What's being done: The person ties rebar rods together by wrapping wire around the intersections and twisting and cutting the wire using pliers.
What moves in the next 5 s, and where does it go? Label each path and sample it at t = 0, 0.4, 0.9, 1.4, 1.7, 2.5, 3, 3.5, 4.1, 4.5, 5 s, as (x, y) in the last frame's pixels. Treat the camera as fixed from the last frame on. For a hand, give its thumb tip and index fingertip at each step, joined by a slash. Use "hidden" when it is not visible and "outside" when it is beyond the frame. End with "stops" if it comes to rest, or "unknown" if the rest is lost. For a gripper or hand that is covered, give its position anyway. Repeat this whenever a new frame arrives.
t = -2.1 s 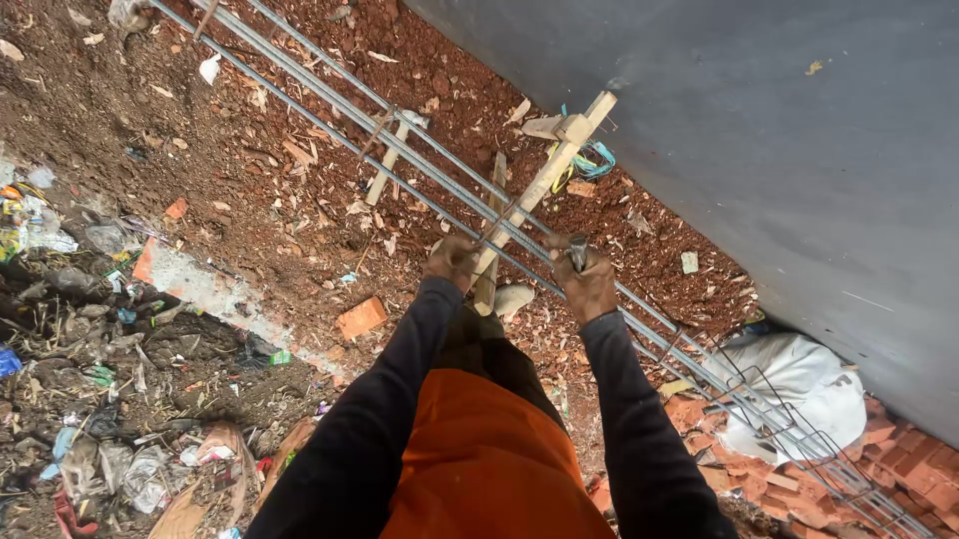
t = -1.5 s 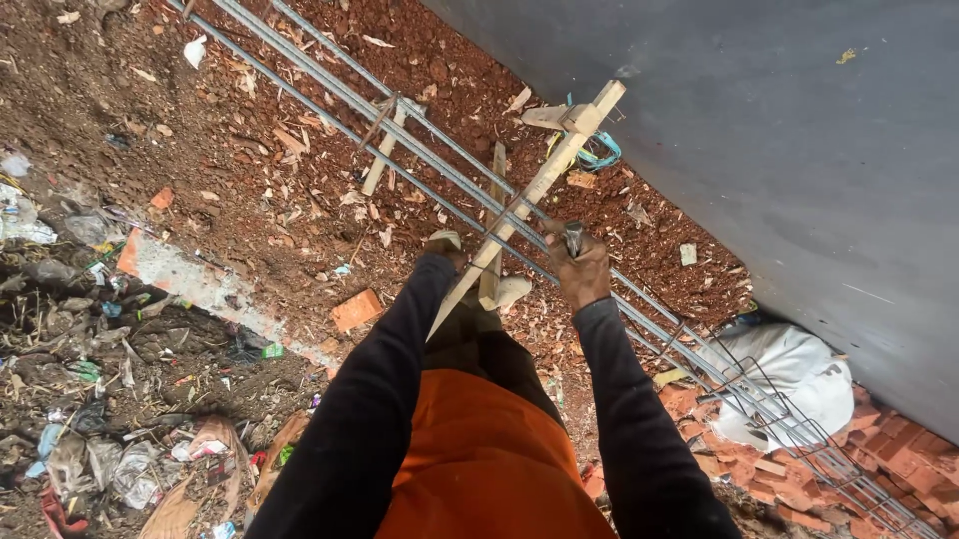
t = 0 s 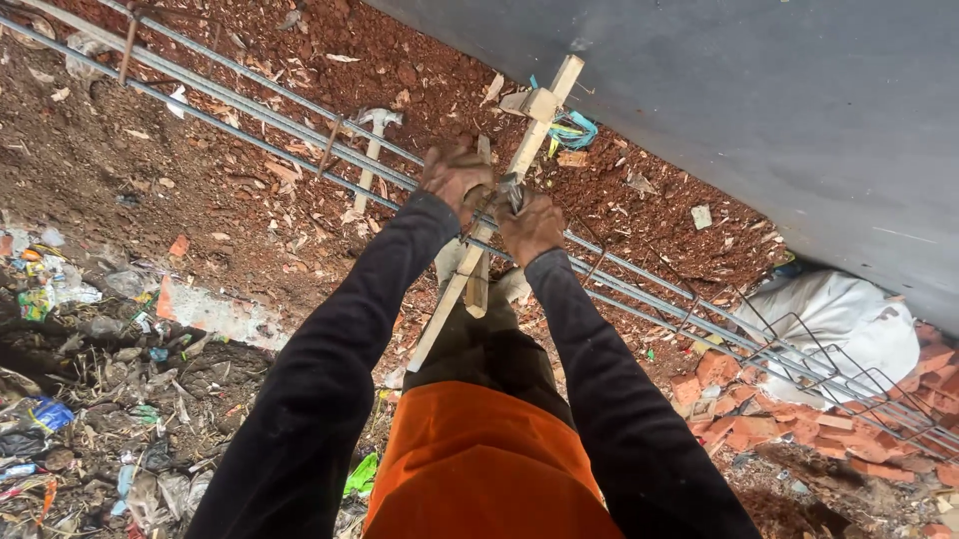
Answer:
pliers with red-orange handles: (515, 199) (521, 188) (553, 182) (550, 188) (630, 212) (539, 278) (519, 229) (509, 227) (540, 240) (555, 213) (514, 279)
left hand: (478, 189)/(483, 191) (483, 197)/(485, 193) (481, 203)/(502, 184) (477, 205)/(503, 196) (479, 204)/(499, 195) (494, 196)/(499, 188) (492, 200)/(498, 186) (493, 198)/(509, 182) (496, 192)/(524, 157) (498, 187)/(516, 158) (479, 222)/(511, 233)
right hand: (504, 205)/(505, 204) (513, 190)/(511, 188) (525, 197)/(536, 197) (526, 211)/(551, 215) (615, 244)/(631, 241) (533, 287)/(527, 251) (510, 238)/(532, 210) (510, 229)/(511, 213) (524, 198)/(516, 191) (537, 217)/(542, 211) (479, 206)/(459, 204)

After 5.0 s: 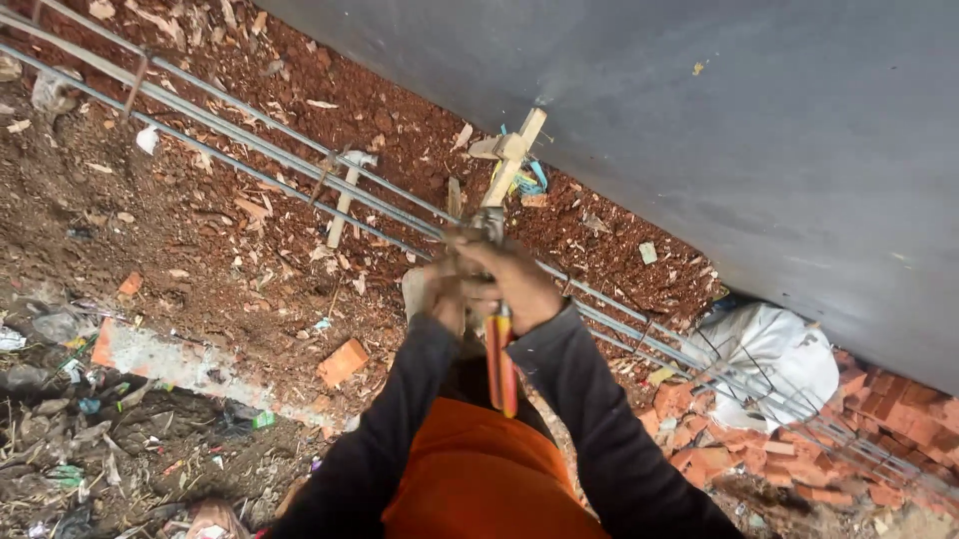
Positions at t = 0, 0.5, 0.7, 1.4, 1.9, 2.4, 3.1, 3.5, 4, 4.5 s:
pliers with red-orange handles: (496, 307) (647, 229) (747, 154) (531, 251) (496, 209) (483, 211) (512, 250) (528, 230) (552, 201) (539, 189)
left hand: (457, 262)/(485, 273) (476, 331)/(489, 313) (461, 252)/(453, 222) (469, 223)/(466, 222) (474, 239)/(456, 220) (462, 233)/(455, 215) (465, 238)/(463, 221) (468, 236)/(463, 221) (469, 238)/(464, 220) (476, 238)/(472, 228)
right hand: (467, 242)/(448, 241) (623, 262)/(612, 236) (720, 190)/(750, 147) (504, 234)/(504, 233) (481, 221)/(474, 214) (489, 218)/(480, 202) (470, 215)/(476, 218) (532, 253)/(526, 211) (548, 212)/(525, 209) (520, 197)/(522, 199)

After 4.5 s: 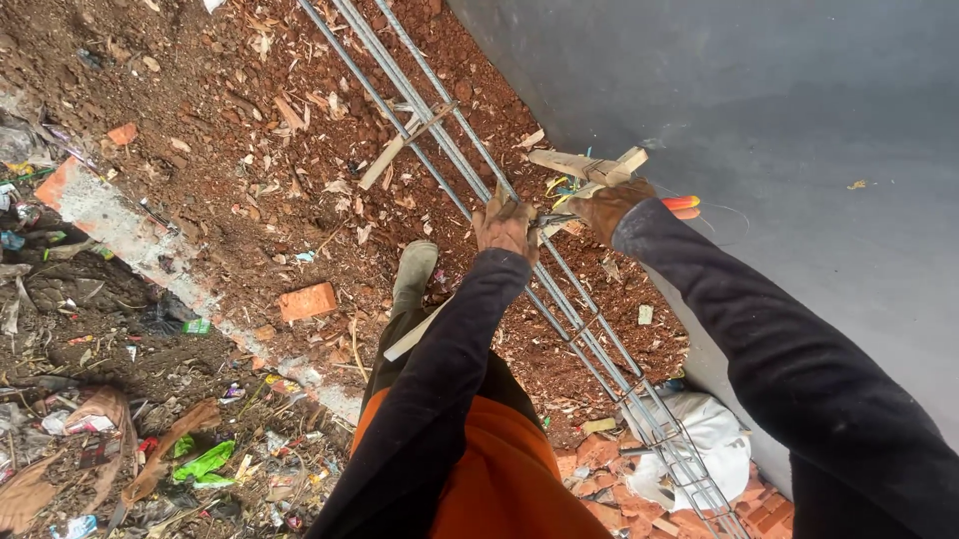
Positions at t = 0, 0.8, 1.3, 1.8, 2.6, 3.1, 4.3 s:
pliers with red-orange handles: (611, 213) (614, 208) (605, 244) (617, 218) (616, 219) (617, 221) (610, 233)
thin tie wire: (734, 214) (727, 204) (753, 309) (780, 350) (754, 340) (741, 312) (910, 167)
right hand: (593, 212)/(590, 214) (609, 225)/(605, 202) (597, 240)/(594, 234) (613, 222)/(641, 233) (632, 219)/(615, 202) (609, 229)/(628, 203) (607, 247)/(619, 248)

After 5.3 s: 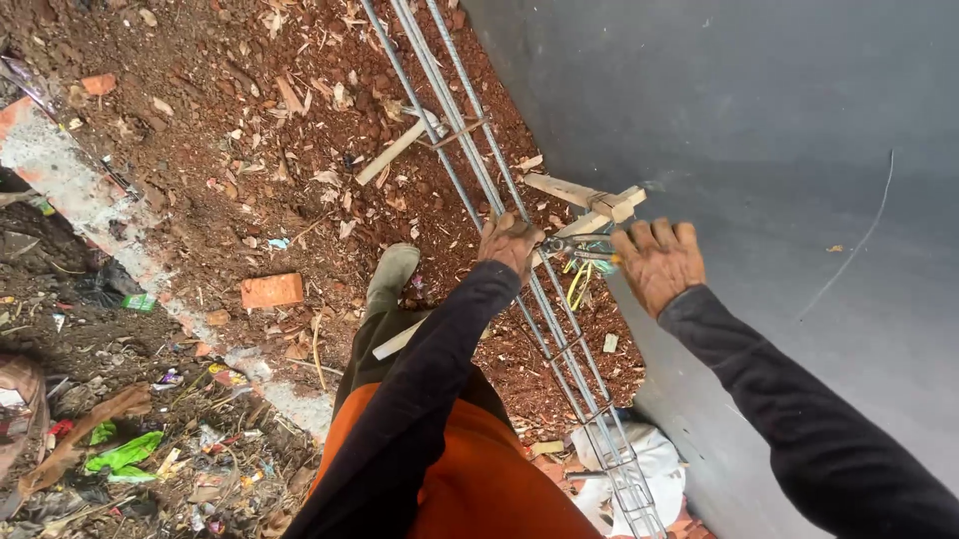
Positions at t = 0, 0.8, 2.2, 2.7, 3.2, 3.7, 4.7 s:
pliers with red-orange handles: (608, 250) (617, 251) (614, 248) (607, 290) (604, 281) (608, 283) (607, 274)
thin tie wire: (854, 252) (751, 317) (646, 169) (724, 427) (664, 382) hidden hidden
left hand: (526, 255)/(539, 241) (602, 227)/(629, 213) (600, 282)/(599, 276) (665, 392)/(665, 418) (712, 432)/(723, 438) (605, 401)/(605, 398) (462, 357)/(466, 358)
right hand: (620, 256)/(624, 242) (626, 259)/(630, 258) (627, 268)/(618, 241) (610, 270)/(619, 307) (600, 308)/(605, 304) (608, 266)/(617, 293) (613, 306)/(625, 279)

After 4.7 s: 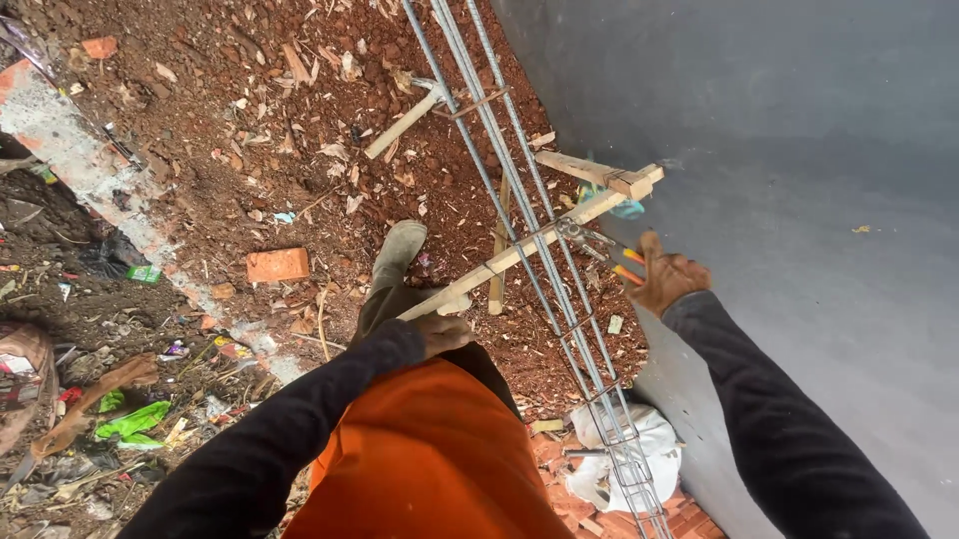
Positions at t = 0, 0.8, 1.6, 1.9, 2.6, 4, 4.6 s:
pliers with red-orange handles: (622, 256) (630, 247) (623, 242) (619, 258) (662, 324) outside outside
thin tie wire: hidden hidden hidden hidden hidden (765, 396) (749, 444)
left hand: (465, 338)/(470, 338) (458, 320)/(463, 322) (449, 305)/(453, 308) (451, 292)/(459, 294) (597, 176)/(585, 201) (868, 347)/(821, 359) (803, 403)/(786, 368)
right hand: (626, 290)/(642, 262) (642, 258)/(657, 262) (634, 276)/(650, 244) (638, 249)/(626, 274) (625, 363)/(617, 358) (695, 420)/(730, 390) (737, 458)/(715, 454)

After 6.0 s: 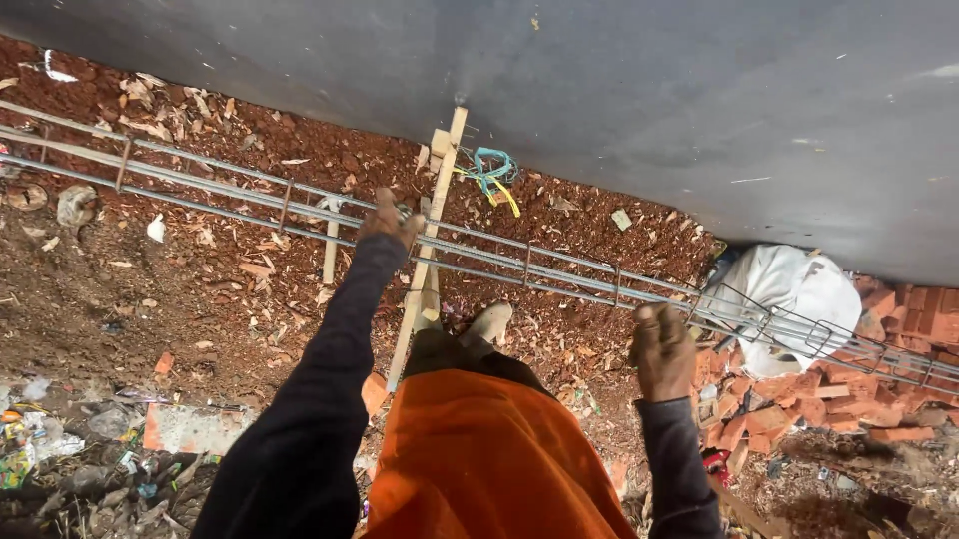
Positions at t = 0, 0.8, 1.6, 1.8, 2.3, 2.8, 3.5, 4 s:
pliers with red-orange handles: (399, 222) (362, 236) stops
thin tie wire: hidden (572, 291) (541, 312) (539, 325) (535, 340) (522, 346) (506, 300) (489, 283)
left hand: (418, 217)/(393, 199) (527, 307)/(529, 284) (541, 307)/(533, 304) (532, 320)/(525, 327) (521, 328)/(507, 327) (497, 326)/(506, 330) (486, 301)/(487, 296) (473, 288)/(470, 280)
right hand: (648, 309)/(639, 325) (597, 299)/(585, 308) (545, 320)/(544, 334) (550, 331)/(538, 333) (552, 347)/(548, 347) (547, 358)/(536, 356) (530, 303)/(521, 305) (508, 283)/(497, 283)

